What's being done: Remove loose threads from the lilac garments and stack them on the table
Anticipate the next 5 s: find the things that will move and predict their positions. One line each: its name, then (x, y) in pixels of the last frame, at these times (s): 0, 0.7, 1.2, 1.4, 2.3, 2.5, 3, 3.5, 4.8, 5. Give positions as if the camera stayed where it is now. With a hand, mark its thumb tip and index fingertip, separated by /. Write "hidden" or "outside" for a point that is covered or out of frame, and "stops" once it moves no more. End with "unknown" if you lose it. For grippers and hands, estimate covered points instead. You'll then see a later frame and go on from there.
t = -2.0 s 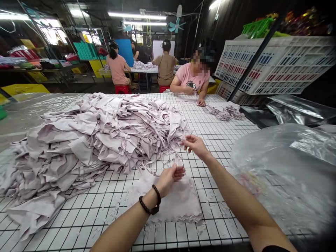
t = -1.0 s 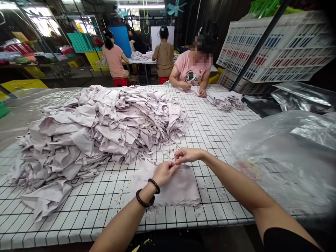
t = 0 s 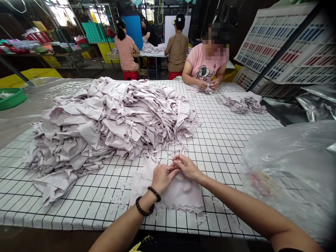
lilac scalloped camisole bra: (171, 191) (171, 190) (171, 191) (171, 191) (170, 192) (170, 189) (169, 187) (167, 190) stops
left hand: (179, 170)/(177, 170) (178, 173)/(174, 172) (179, 177)/(175, 175) (179, 177)/(174, 176) (177, 176)/(174, 178) (165, 169)/(163, 166) (153, 167)/(153, 160) (153, 166)/(154, 163) (167, 146)/(169, 153) (168, 154)/(167, 150)
right hand: (174, 161)/(173, 161) (180, 169)/(180, 170) (178, 173)/(178, 174) (177, 173)/(177, 175) (175, 174)/(178, 173) (164, 154)/(162, 153) (157, 150)/(160, 151) (161, 150)/(159, 150) (161, 142)/(162, 147) (162, 138)/(161, 142)

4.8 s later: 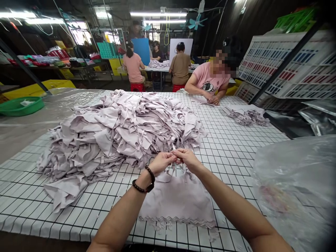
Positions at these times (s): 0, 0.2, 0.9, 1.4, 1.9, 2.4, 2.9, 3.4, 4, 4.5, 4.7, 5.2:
left hand: (180, 155)/(181, 163) (180, 163)/(177, 159) (175, 164)/(172, 160) (171, 162)/(171, 162) (171, 159)/(171, 160) (170, 161)/(171, 163) (170, 159)/(169, 160) (169, 161)/(169, 161) (169, 158)/(170, 159) (165, 157)/(168, 157) (161, 159)/(164, 154) (160, 160)/(165, 162)
right hand: (174, 151)/(174, 156) (174, 147)/(172, 151) (171, 158)/(173, 155) (170, 160)/(173, 156) (174, 157)/(174, 157) (174, 158)/(173, 159) (173, 158)/(172, 157) (172, 159)/(172, 159) (170, 162)/(165, 157) (179, 147)/(175, 147) (183, 141)/(179, 139) (169, 150)/(164, 145)

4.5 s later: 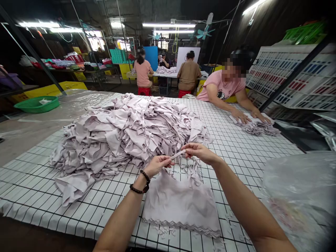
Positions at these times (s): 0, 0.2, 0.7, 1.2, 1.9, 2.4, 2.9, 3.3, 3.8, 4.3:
lilac scalloped camisole bra: (182, 203) (181, 203) (179, 205) (178, 209) (178, 208) (180, 209) stops
left hand: (172, 160)/(174, 160) (168, 161)/(170, 156) (167, 162)/(171, 164) (164, 167)/(165, 171) (161, 173)/(161, 174) (160, 175)/(162, 177) (169, 189)/(163, 184) (169, 191)/(164, 187) stops
right hand: (186, 151)/(182, 150) (190, 145)/(186, 143) (176, 152)/(171, 147) (171, 169)/(163, 160) (162, 171)/(164, 175) (166, 175)/(169, 178) (170, 161)/(170, 164) (167, 184)/(168, 186) (168, 185)/(168, 187) (170, 186)/(170, 187)

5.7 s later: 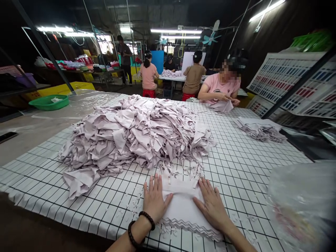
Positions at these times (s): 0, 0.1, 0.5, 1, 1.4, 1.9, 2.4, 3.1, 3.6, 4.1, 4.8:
lilac scalloped camisole bra: hidden hidden (177, 122) (194, 127) (215, 133) (186, 150) (193, 150) (188, 158) (189, 181) (184, 182) (187, 186)
left hand: (171, 193)/(162, 176) (170, 192)/(161, 175) (181, 202)/(178, 181) (179, 162)/(184, 160) (214, 141)/(209, 138) (176, 130)/(174, 130) (178, 143)/(178, 140) (176, 143)/(177, 145) (182, 191)/(187, 190) (169, 177)/(166, 187) (191, 205)/(187, 201)
right hand: (196, 198)/(199, 181) (197, 197)/(199, 181) (176, 122)/(178, 118) unknown

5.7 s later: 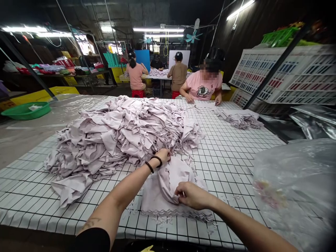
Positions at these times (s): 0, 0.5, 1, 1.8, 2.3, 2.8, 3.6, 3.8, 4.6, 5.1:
lilac scalloped camisole bra: (176, 177) (183, 175) (184, 167) (181, 161) (180, 166) (178, 164) (181, 147) (179, 138) (178, 150) (187, 144)
left hand: (169, 158)/(170, 157) (167, 152)/(166, 146) (162, 150)/(163, 144) (158, 144)/(159, 145) (163, 149)/(164, 145) unknown
right hand: (182, 199)/(176, 196) (204, 171)/(195, 171) (208, 163)/(203, 157) (207, 157)/(204, 155) (198, 164)/(201, 161) (202, 168)/(206, 169) (206, 137)/(207, 136) (207, 132)/(205, 123) (191, 136)/(187, 123) (194, 129)/(192, 127)

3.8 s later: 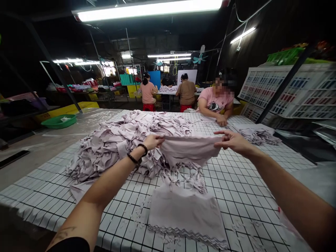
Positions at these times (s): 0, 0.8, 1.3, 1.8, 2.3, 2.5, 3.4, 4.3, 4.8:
lilac scalloped camisole bra: (188, 150) (187, 162) (196, 157) (196, 160) (188, 155) (186, 156) (185, 208) stops
left hand: (166, 140)/(166, 141) (189, 153)/(193, 149) (177, 152)/(182, 148) (183, 162)/(182, 162) (169, 138)/(166, 138) (162, 147)/(163, 147) (147, 221)/(157, 218) (205, 213)/(206, 198) (207, 215)/(206, 197)
right hand: (215, 145)/(214, 137) (200, 148)/(196, 136) (203, 142)/(200, 140) (205, 133)/(205, 132) (213, 150)/(215, 147) (217, 156)/(217, 156) (226, 241)/(218, 237) (211, 182)/(208, 180) (202, 159)/(202, 163)

